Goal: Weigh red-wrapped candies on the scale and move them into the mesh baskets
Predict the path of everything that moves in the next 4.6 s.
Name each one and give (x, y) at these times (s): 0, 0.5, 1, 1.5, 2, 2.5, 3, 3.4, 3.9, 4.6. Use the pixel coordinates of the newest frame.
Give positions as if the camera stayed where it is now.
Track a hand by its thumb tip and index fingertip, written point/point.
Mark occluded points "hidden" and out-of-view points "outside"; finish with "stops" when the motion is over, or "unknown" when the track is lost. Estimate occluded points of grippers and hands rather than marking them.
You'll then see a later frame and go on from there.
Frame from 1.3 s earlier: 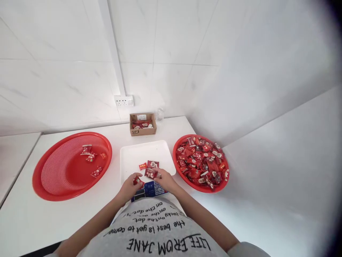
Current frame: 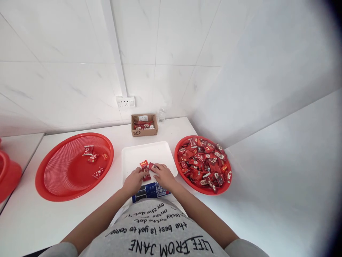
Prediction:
small red candy: hidden (139, 175) (143, 162) (138, 164) (137, 176) (137, 177) (137, 178) (137, 180) (137, 180) (141, 178)
left hand: (142, 177)/(149, 173) (140, 176)/(144, 171) (143, 163)/(145, 161) (140, 165)/(142, 160) (142, 176)/(142, 174) (144, 176)/(143, 175) (144, 177)/(144, 175) (144, 179)/(143, 177) (144, 179)/(143, 177) (147, 178)/(146, 176)
right hand: (155, 176)/(150, 168) (170, 169)/(168, 163) (185, 173)/(181, 170) (187, 172)/(186, 167) (187, 173)/(185, 166) (191, 169)/(191, 166) unknown

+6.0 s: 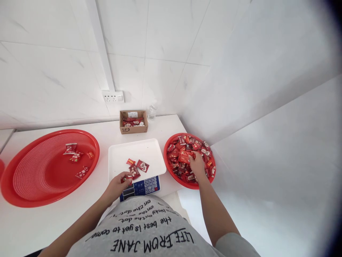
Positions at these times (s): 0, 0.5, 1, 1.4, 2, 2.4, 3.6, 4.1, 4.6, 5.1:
small red candy: (127, 178) (127, 179) (127, 179) (126, 180) (127, 179) (125, 182) hidden hidden hidden (148, 175)
red candy packet with white dots: hidden hidden hidden hidden (163, 162) (139, 157) stops
left hand: (134, 177)/(133, 176) (134, 178)/(134, 176) (133, 178)/(134, 176) (133, 179)/(133, 177) (134, 179)/(135, 177) (132, 180)/(132, 178) (128, 170)/(132, 162) (133, 174)/(131, 154) (135, 173)/(134, 156) (141, 180)/(142, 163)
right hand: (191, 155)/(192, 151) (194, 154)/(196, 150) (185, 157)/(184, 154) (177, 162)/(175, 163) (171, 160)/(169, 163) (146, 163)/(144, 160) (150, 169)/(144, 159) (146, 172)/(137, 163) (144, 172)/(141, 165) (145, 175)/(144, 171)

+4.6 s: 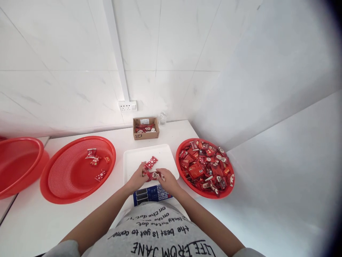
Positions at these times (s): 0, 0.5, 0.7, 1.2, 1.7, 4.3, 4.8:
red mesh basket: (16, 166) (16, 166) (16, 166) (16, 166) (16, 166) outside (29, 157)
small red candy: hidden (161, 180) (178, 173) (187, 172) hidden hidden hidden
dark red candy packet: (148, 176) hidden hidden hidden hidden (140, 176) (140, 176)
left hand: (148, 178)/(147, 161) (155, 185)/(155, 167) (158, 176)/(156, 161) (154, 175)/(154, 163) (148, 172)/(149, 164) (37, 167)/(26, 175) unknown
right hand: (158, 177)/(154, 170) (159, 179)/(157, 176) (177, 169)/(176, 168) (186, 171)/(184, 169) stops

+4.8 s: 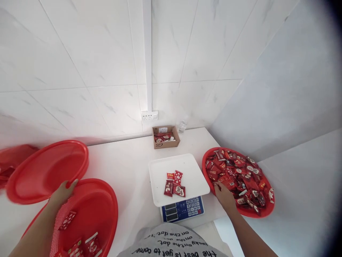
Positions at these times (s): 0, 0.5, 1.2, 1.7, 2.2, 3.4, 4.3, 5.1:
red mesh basket: (68, 169) (94, 159) (127, 159) stops
red candy packet with white dots: (178, 177) (178, 177) (178, 177) (178, 177) (180, 178) (138, 158) stops
right hand: (215, 185)/(213, 184) (216, 185)/(214, 184) (216, 185)/(213, 184) (215, 185)/(211, 185) (216, 185)/(211, 184) (221, 182)/(215, 179) (225, 186)/(221, 178) (236, 189)/(234, 179)

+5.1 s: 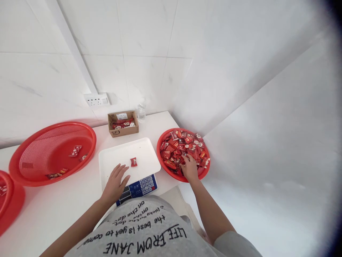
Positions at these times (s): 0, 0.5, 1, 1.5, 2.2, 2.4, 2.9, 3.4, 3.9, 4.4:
red and white candy packet: hidden (192, 151) (128, 160) (120, 166) (121, 161) stops
red candy packet: hidden hidden hidden (148, 162) (150, 166) (150, 168) (148, 171) (148, 169) (174, 161) hidden
left hand: (129, 176)/(129, 168) (130, 175)/(132, 168) (134, 161)/(135, 160) (121, 170)/(117, 163) (131, 176)/(133, 167) (131, 173)/(130, 163) (134, 175)/(132, 164) (136, 177)/(136, 164) (139, 176)/(141, 166) (142, 171)/(143, 161)
right hand: (182, 163)/(182, 155) (192, 146)/(193, 145) (137, 157)/(136, 153) (144, 160)/(143, 154) (147, 169)/(146, 161) (148, 166)/(148, 159) (145, 161)/(144, 158) (147, 160)/(145, 157) (172, 159)/(171, 156) (167, 162)/(166, 159)

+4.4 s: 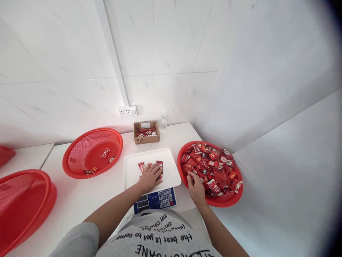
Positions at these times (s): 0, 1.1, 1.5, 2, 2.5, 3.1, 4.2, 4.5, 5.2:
red and white candy packet: (142, 166) (145, 161) (153, 165) (155, 167) (152, 167) (150, 159) (157, 180) (161, 192) (187, 170)
dark red candy packet: (160, 166) (155, 168) (154, 176) (151, 179) stops
left hand: (162, 181)/(163, 171) (157, 172)/(152, 163) (155, 181)/(156, 167) (156, 180)/(156, 169) (149, 168)/(149, 164) (150, 161)/(148, 160) (159, 187)/(155, 183) (167, 203)/(163, 191) (141, 181)/(140, 177)
right hand: (189, 176)/(187, 172) (188, 176)/(187, 173) (188, 176)/(186, 173) (188, 176)/(187, 173) (188, 177)/(187, 173) (188, 176)/(186, 173) (176, 181)/(173, 179) (160, 195)/(162, 203) (189, 170)/(187, 176)

